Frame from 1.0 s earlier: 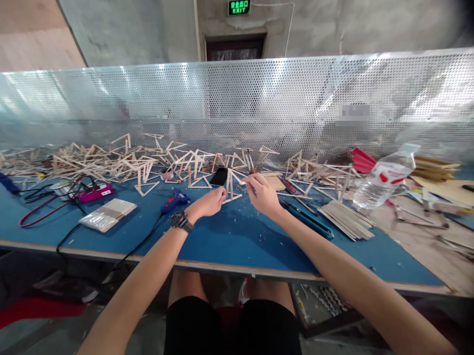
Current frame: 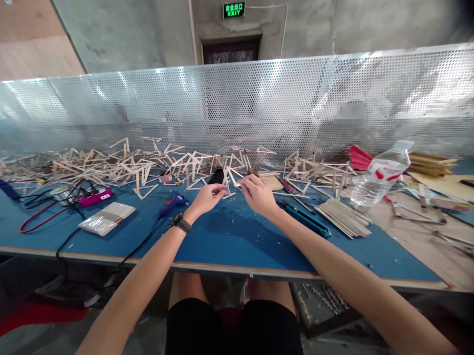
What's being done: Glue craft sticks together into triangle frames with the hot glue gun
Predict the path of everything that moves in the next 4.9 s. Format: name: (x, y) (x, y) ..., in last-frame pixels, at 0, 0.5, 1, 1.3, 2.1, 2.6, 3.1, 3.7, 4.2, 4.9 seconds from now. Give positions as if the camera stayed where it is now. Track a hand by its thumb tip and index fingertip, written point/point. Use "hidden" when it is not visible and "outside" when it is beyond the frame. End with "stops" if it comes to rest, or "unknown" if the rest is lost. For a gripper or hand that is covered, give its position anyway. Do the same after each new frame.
craft stick triangle frame with upright stick: (227, 191) (226, 197) (225, 204) (229, 207) (228, 204) (224, 197) (224, 198) (223, 196) (229, 195) (230, 200)
craft stick triangle frame with upright stick: (236, 176) (233, 180) (234, 182) (236, 181) (235, 183) (239, 185) (246, 168) (259, 160) (255, 161) (238, 175)
left hand: (226, 191)/(229, 190) (227, 183)/(229, 187) (228, 184)/(228, 185) (229, 186)/(230, 186) (227, 183)/(225, 184) (221, 177)/(217, 179) (222, 180)/(219, 182) (219, 181)/(217, 184) (225, 190)/(222, 193) (229, 198)/(225, 199)
right hand: (243, 185)/(237, 184) (240, 188)/(234, 184) (241, 187)/(232, 179) (243, 185)/(233, 178) (243, 184)/(236, 180) (251, 179)/(244, 176) (257, 177)/(247, 172) (263, 173)/(251, 165) (260, 174)/(250, 163) (244, 183)/(234, 173)

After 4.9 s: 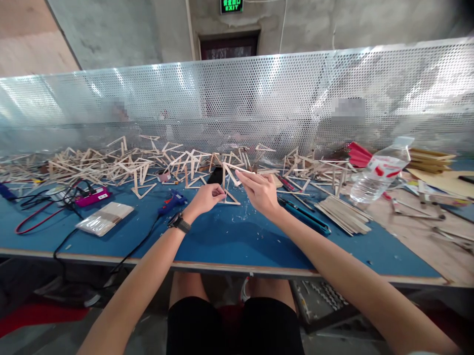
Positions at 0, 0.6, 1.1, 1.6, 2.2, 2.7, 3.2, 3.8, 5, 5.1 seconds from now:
craft stick triangle frame with upright stick: (230, 198) (241, 201) (235, 195) (238, 200) (238, 199) (238, 200) (238, 200) (240, 209) (235, 204) (233, 204)
craft stick triangle frame with upright stick: (237, 173) (235, 173) (238, 175) (239, 180) (238, 179) (238, 179) (238, 178) (249, 180) hidden hidden
left hand: (228, 196)/(224, 198) (238, 203)/(236, 204) (235, 193)/(233, 195) (233, 189)/(232, 191) (231, 186)/(230, 186) (231, 185)/(230, 185) (232, 185)/(231, 187) (237, 192)/(235, 196) (231, 187)/(230, 191) (232, 188)/(231, 192)
right hand: (244, 181)/(233, 171) (242, 183)/(232, 171) (241, 185)/(230, 177) (245, 183)/(234, 179) (241, 184)/(236, 178) (241, 184)/(236, 179) (242, 183)/(236, 176) (249, 179)/(249, 173) (237, 189)/(240, 189) (232, 196)/(234, 196)

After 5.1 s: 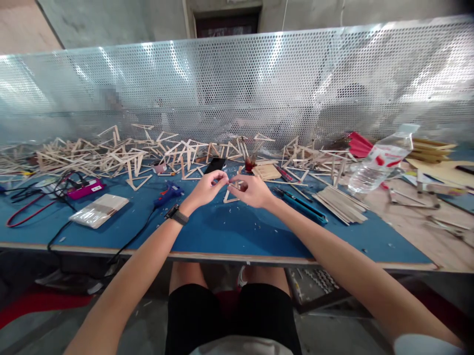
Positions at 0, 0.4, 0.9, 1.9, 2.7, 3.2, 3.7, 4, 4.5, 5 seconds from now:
left hand: (229, 179)/(228, 183) (227, 180)/(230, 182) (223, 199)/(232, 198) (225, 198)/(226, 200) (229, 199)/(227, 199) (231, 198)/(229, 200) stops
right hand: (230, 187)/(232, 187) (231, 185)/(230, 194) (238, 182)/(241, 192) (232, 198)/(242, 206) (233, 191)/(236, 198) (232, 192)/(239, 202) (230, 194)/(240, 202) (231, 195)/(239, 202) (233, 195)/(240, 203) (235, 196)/(241, 203)

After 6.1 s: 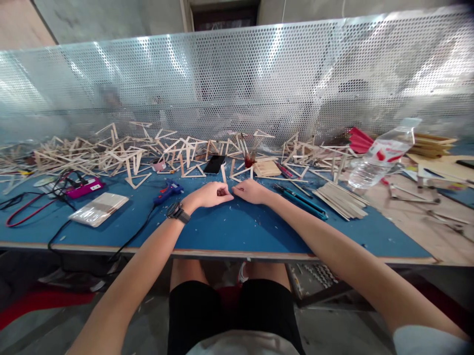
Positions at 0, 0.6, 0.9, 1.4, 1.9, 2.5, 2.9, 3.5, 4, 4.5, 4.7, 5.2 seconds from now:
right hand: (233, 189)/(245, 195) (233, 190)/(247, 193) (232, 193)/(246, 194) (236, 194)/(245, 196) (236, 193)/(244, 195) (235, 189)/(248, 190) (237, 189)/(246, 191) (231, 198)/(230, 198) (231, 198)/(230, 198) (232, 200)/(233, 201) stops

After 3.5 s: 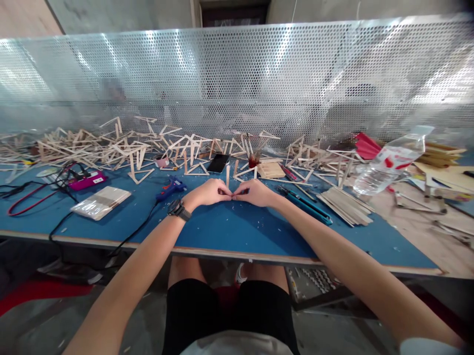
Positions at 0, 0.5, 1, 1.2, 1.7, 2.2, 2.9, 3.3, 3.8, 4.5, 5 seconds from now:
right hand: (234, 198)/(233, 198) (234, 198)/(233, 198) (235, 200)/(236, 201) (235, 199)/(237, 202) (236, 199)/(237, 201) (234, 198)/(235, 200) (255, 182)/(252, 181) (234, 199)/(232, 199) stops

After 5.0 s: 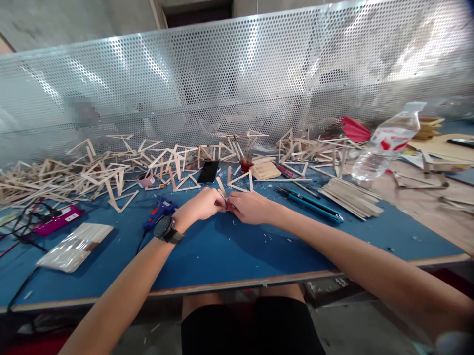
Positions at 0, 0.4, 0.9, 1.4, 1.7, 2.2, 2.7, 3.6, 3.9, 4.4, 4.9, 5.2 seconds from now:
left hand: (224, 209)/(222, 215) (227, 208)/(227, 214) (229, 209)/(230, 209) (231, 206)/(232, 211) (232, 207)/(232, 213) (237, 206)/(233, 211) (233, 198)/(230, 204) (234, 198)/(226, 208) (231, 195)/(224, 209) (227, 209)/(231, 209) (208, 210)/(215, 211) (208, 209)/(213, 210)
right hand: (231, 209)/(231, 210) (233, 210)/(236, 213) (236, 207)/(234, 208) (235, 207)/(237, 204) (236, 206)/(238, 209) (233, 201)/(237, 207) (235, 197)/(237, 208) (229, 206)/(233, 202) (233, 198)/(232, 199) (288, 149)/(260, 169) (235, 199)/(235, 196) (236, 197)/(236, 199)

